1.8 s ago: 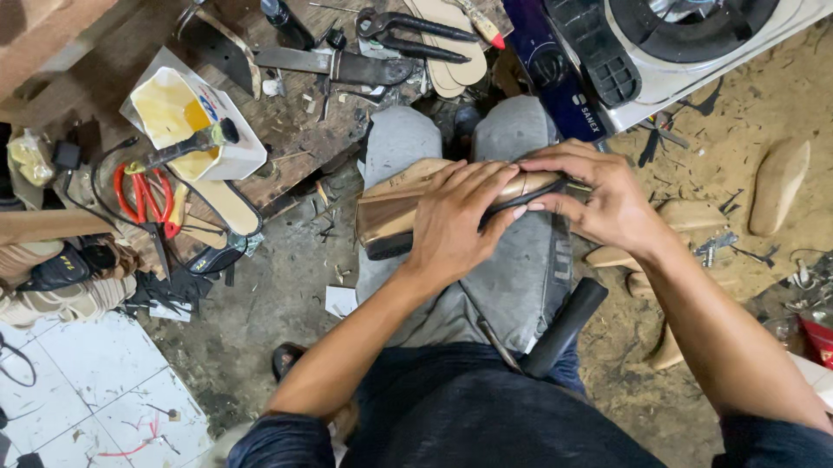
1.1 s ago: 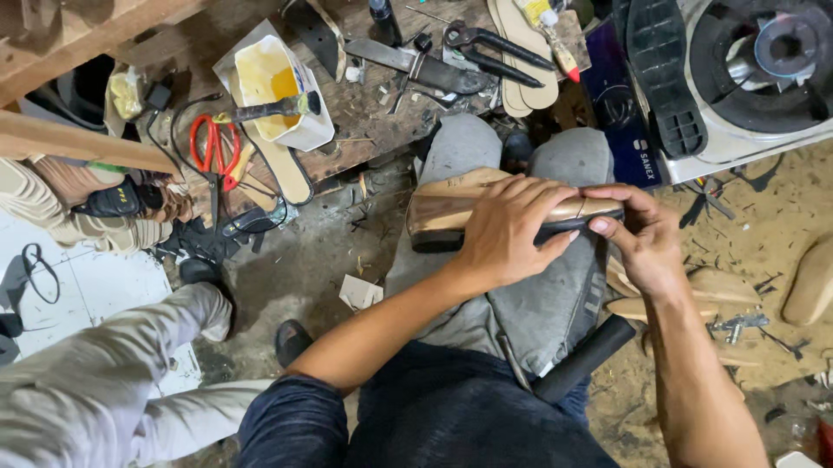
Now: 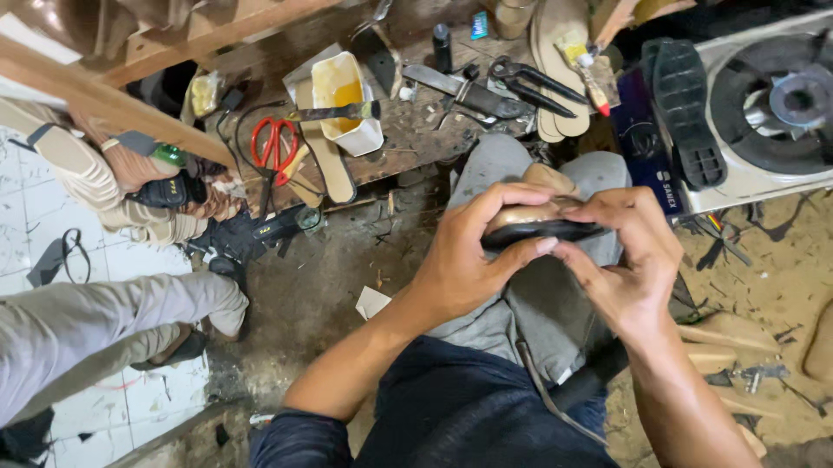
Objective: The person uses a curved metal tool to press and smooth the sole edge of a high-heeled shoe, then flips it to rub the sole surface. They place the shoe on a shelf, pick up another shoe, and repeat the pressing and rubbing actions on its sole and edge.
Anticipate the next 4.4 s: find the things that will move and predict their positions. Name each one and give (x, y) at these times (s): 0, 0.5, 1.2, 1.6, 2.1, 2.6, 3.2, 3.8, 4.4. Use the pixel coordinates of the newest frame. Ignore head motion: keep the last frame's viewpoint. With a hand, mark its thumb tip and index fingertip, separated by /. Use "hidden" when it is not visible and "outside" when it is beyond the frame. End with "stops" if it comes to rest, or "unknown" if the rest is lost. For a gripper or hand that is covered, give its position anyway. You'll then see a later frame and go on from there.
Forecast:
bronze shoe with black sole on a wooden last: (540, 216) (543, 224) (535, 220) (536, 218) (509, 214) (519, 215) (525, 215) (521, 215) (516, 215)
left hand: (550, 246)/(541, 200) (554, 260)/(553, 216) (525, 257)/(519, 213) (518, 246)/(510, 214) (466, 239)/(463, 206) (514, 256)/(522, 233) (536, 248)/(529, 236) (534, 246)/(526, 232) (512, 249)/(507, 237)
right hand: (547, 242)/(578, 213) (557, 254)/(576, 241) (540, 255)/(559, 238) (530, 246)/(555, 230) (528, 255)/(548, 218) (563, 258)/(575, 203) (571, 255)/(575, 210) (554, 252)/(562, 206) (539, 259)/(543, 207)

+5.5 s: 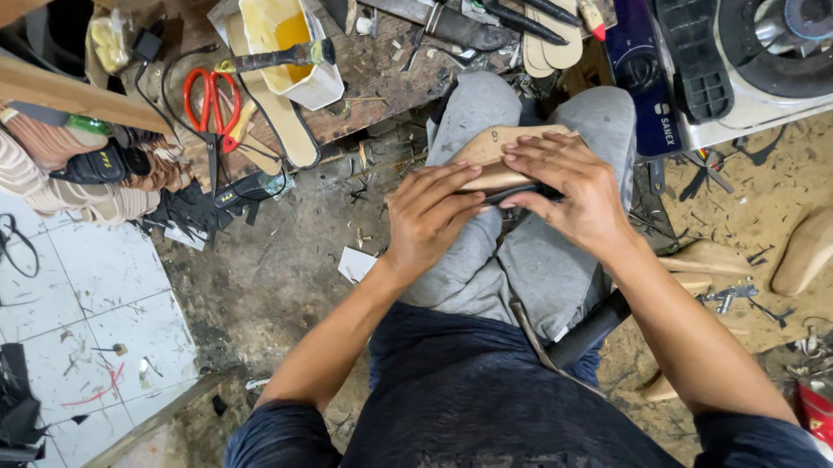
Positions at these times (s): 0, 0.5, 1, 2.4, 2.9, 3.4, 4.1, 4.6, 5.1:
bronze shoe with black sole on a wooden last: (495, 166) (493, 167) (487, 168) (486, 176) (482, 151) (491, 133) (669, 82) outside outside
left hand: (481, 210)/(478, 194) (476, 211)/(471, 184) (475, 207)/(465, 171) (422, 200)/(428, 173) (394, 124)/(422, 118) (389, 106)/(426, 91) (596, 91)/(617, 85) outside outside
right hand: (506, 205)/(509, 158) (503, 203)/(500, 154) (492, 200)/(493, 158) (515, 201)/(505, 153) (538, 195)/(531, 110) (530, 186)/(566, 104) (650, 224)/(662, 187) (560, 218)/(586, 196) (556, 219)/(573, 202)

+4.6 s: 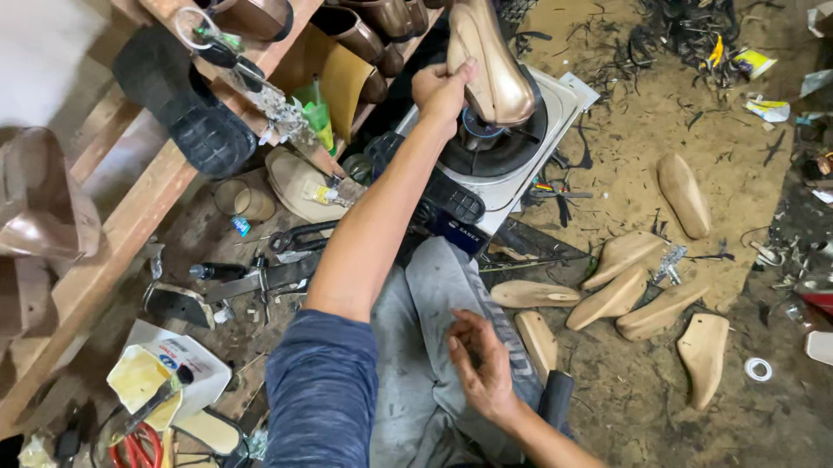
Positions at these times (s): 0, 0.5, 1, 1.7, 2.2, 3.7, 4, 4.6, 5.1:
bronze shoe with black sole on a wooden last: (492, 62) (490, 52) (486, 94) (426, 363) (436, 417) (437, 408) (431, 397) (436, 399) (450, 407)
curved metal cobbler's hammer with black handle: (553, 409) (553, 409) (553, 409) (552, 444) (617, 406) (525, 351) (523, 351) (509, 318) (493, 291)
left hand: (480, 50)/(471, 57) (472, 55)/(481, 31) (468, 83)/(466, 93) (422, 370)/(389, 308) (426, 393)/(409, 339) (397, 299)/(443, 318) (393, 299)/(440, 320) (400, 299)/(449, 319) (408, 301)/(449, 309)
right hand: (453, 341)/(457, 312) (449, 345)/(448, 326) (450, 339)/(446, 322) outside/(528, 458) (562, 420)/(565, 391) (460, 367)/(449, 354) (471, 354)/(464, 342) (448, 331)/(445, 318) (435, 328)/(421, 320)

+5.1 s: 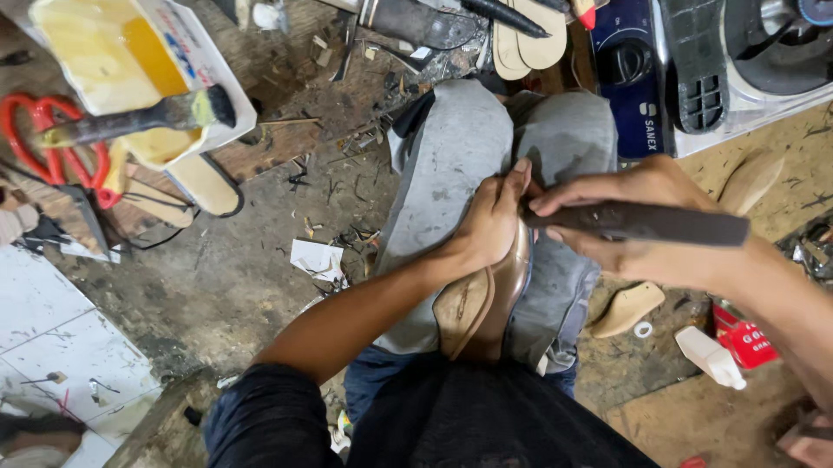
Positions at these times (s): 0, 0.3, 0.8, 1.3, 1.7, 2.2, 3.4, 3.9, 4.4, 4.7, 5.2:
bronze shoe with black sole on a wooden last: (489, 289) (493, 278) (619, 302) (573, 329) (560, 336) (560, 333) (507, 275) (499, 249) stops
curved metal cobbler's hammer with black handle: (635, 222) (650, 249) (679, 373) (735, 455) (715, 467) outside (612, 426) (608, 421) (615, 400) (614, 384) (628, 345)
left hand: (517, 162)/(541, 192) (536, 142)/(573, 181) (729, 236)/(730, 235) (704, 325)/(689, 321) (685, 351)/(675, 342) (670, 358)/(659, 353) (522, 295)/(511, 265) (524, 290)/(481, 248) (521, 289)/(482, 246) (518, 295)/(481, 249) (517, 298)/(471, 252)
right hand: (567, 232)/(552, 210) (613, 246)/(603, 212) (677, 381)/(699, 338) (673, 411)/(683, 388) (657, 425)/(669, 396) (656, 434)/(664, 407) (586, 417)/(580, 388) (570, 395)/(570, 373) (574, 375)/(575, 352) (575, 363)/(574, 341) (578, 329)/(576, 309)

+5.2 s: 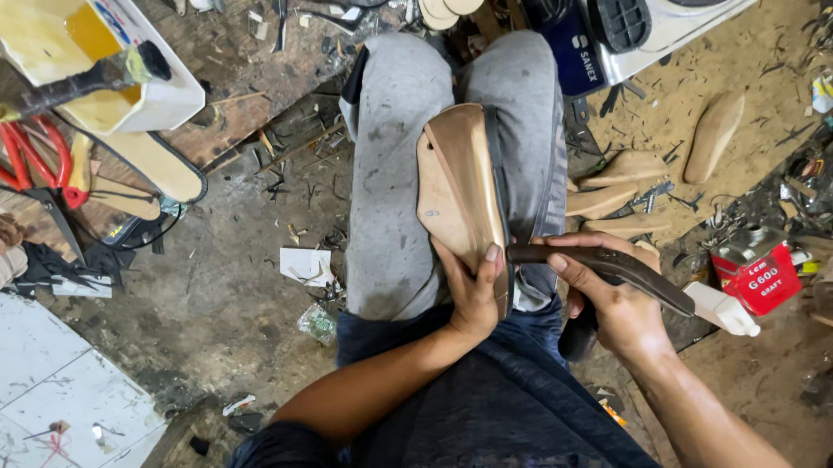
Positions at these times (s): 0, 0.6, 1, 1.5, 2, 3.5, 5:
bronze shoe with black sole on a wooden last: (469, 202) (468, 204) (458, 201) (455, 237) (463, 242) (434, 171) (595, 82)
curved metal cobbler's hammer with black handle: (604, 266) (588, 202) (574, 176) (573, 232) (584, 237) (530, 360) (552, 403)
left hand: (493, 249)/(445, 218) (497, 254)/(450, 216) (487, 254)/(468, 215) (468, 176)/(463, 145) (484, 180)/(483, 158) (421, 210)/(407, 151) (507, 163)/outside
right hand: (552, 261)/(549, 244) (541, 197)/(537, 187) (541, 176)/(528, 160) (567, 226)/(545, 208) (551, 234)/(544, 218) (547, 357)/(517, 314) (830, 27)/outside

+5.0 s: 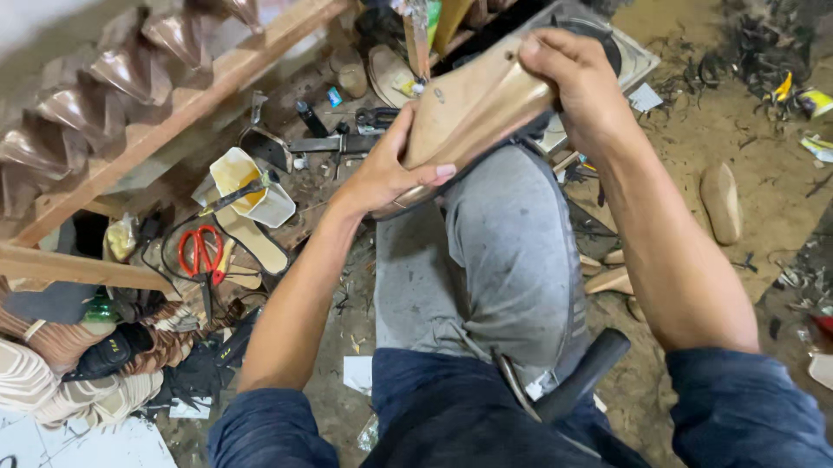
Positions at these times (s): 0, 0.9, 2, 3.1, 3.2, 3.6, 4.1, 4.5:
bronze shoe with black sole on a wooden last: (469, 117) (455, 274) (460, 262) (435, 190) (440, 194) (436, 189) (435, 193) (433, 207)
curved metal cobbler's hammer with black handle: (566, 387) (591, 310) (543, 187) (528, 212) (547, 209) (529, 212) (520, 200) (527, 209)
left hand: (444, 172)/(429, 101) (442, 240)/(442, 223) (465, 222)/(473, 218) (432, 169)/(435, 170) (437, 178)/(439, 179) (434, 186)/(436, 182) (435, 200)/(436, 195) (416, 216)/(416, 204)
right hand: (530, 54)/(517, 49) (551, 329)/(558, 314) (504, 202)/(494, 196) (527, 214)/(514, 198) (526, 221)/(515, 206) (528, 219)/(511, 209) (519, 196)/(497, 193) (517, 219)/(499, 216)

